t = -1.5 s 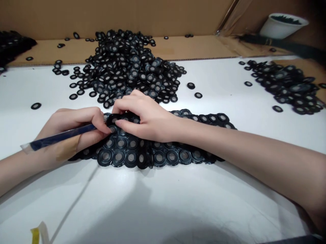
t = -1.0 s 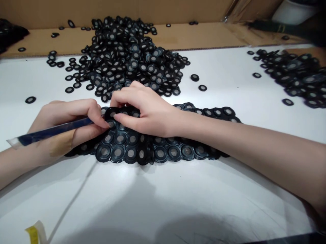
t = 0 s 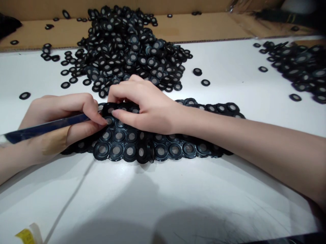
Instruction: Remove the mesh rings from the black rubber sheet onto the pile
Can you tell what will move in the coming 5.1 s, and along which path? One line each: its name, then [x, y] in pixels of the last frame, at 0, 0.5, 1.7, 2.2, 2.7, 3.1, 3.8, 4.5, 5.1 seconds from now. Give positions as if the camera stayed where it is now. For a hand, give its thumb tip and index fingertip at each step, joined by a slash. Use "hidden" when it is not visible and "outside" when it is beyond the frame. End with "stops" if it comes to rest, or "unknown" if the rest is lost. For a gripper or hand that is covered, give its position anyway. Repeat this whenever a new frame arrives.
blue craft knife: [49, 126] [49, 126] hidden hidden [61, 123] [54, 126] [61, 126] [58, 122] [42, 123]

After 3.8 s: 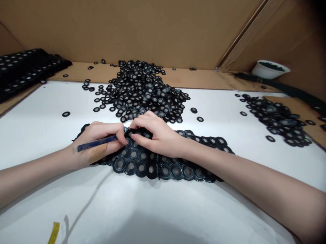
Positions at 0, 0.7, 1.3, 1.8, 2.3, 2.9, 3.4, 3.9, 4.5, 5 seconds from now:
blue craft knife: [99, 142] [97, 139] [90, 138] [92, 141] [90, 140] [91, 138] [92, 137] [93, 135] [96, 137] [99, 140]
left hand: [124, 140]/[120, 148] [122, 141]/[116, 149] [118, 139]/[111, 148] [119, 139]/[113, 149] [119, 138]/[112, 147] [119, 137]/[112, 146] [119, 139]/[111, 148] [118, 139]/[112, 147] [122, 138]/[113, 148] [121, 141]/[114, 149]

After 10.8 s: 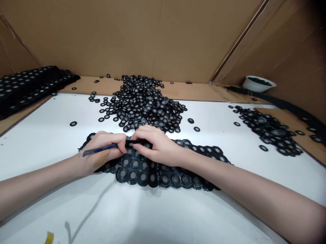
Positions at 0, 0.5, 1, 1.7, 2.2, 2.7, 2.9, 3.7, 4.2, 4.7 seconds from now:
blue craft knife: [102, 148] [102, 148] [94, 145] [94, 149] [94, 152] [94, 152] [95, 152] [100, 153] [94, 157] [98, 159]
left hand: [124, 149]/[118, 156] [123, 149]/[117, 157] [121, 149]/[111, 157] [120, 153]/[110, 162] [121, 154]/[112, 165] [121, 154]/[111, 164] [121, 153]/[111, 163] [123, 156]/[114, 165] [121, 157]/[109, 169] [123, 157]/[115, 168]
right hand: [134, 145]/[132, 146] [135, 145]/[133, 147] [132, 145]/[134, 147] [132, 155]/[135, 146] [133, 154]/[137, 148] [132, 155]/[137, 148] [133, 155]/[138, 148] [129, 161]/[136, 149] [131, 160]/[142, 154] [131, 161]/[137, 154]

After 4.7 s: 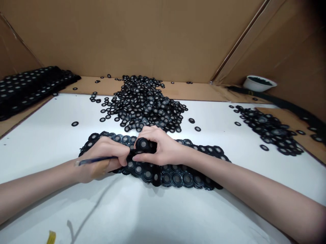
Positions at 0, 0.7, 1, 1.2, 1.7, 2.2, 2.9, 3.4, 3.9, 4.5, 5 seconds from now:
blue craft knife: [100, 159] [106, 159] [101, 157] [97, 152] [106, 146] [108, 147] [102, 139] [49, 125] [59, 126] [56, 129] [57, 130]
black rubber sheet of mesh rings: [170, 167] [170, 169] [169, 167] [169, 167] [170, 168] [170, 168] [170, 168] [174, 171] [174, 192] [163, 224] [173, 229]
left hand: [125, 157]/[117, 168] [126, 162]/[116, 172] [127, 158]/[115, 170] [124, 159]/[111, 168] [118, 161]/[116, 168] [119, 165]/[117, 171] [118, 142]/[120, 156] [59, 130]/[71, 113] [58, 136]/[71, 120] [63, 136]/[74, 122] [64, 135]/[73, 121]
right hand: [133, 161]/[139, 154] [133, 162]/[144, 157] [130, 167]/[135, 153] [132, 163]/[135, 155] [133, 163]/[136, 157] [133, 164]/[135, 158] [131, 163]/[133, 155] [128, 168]/[134, 152] [122, 159]/[128, 151] unknown

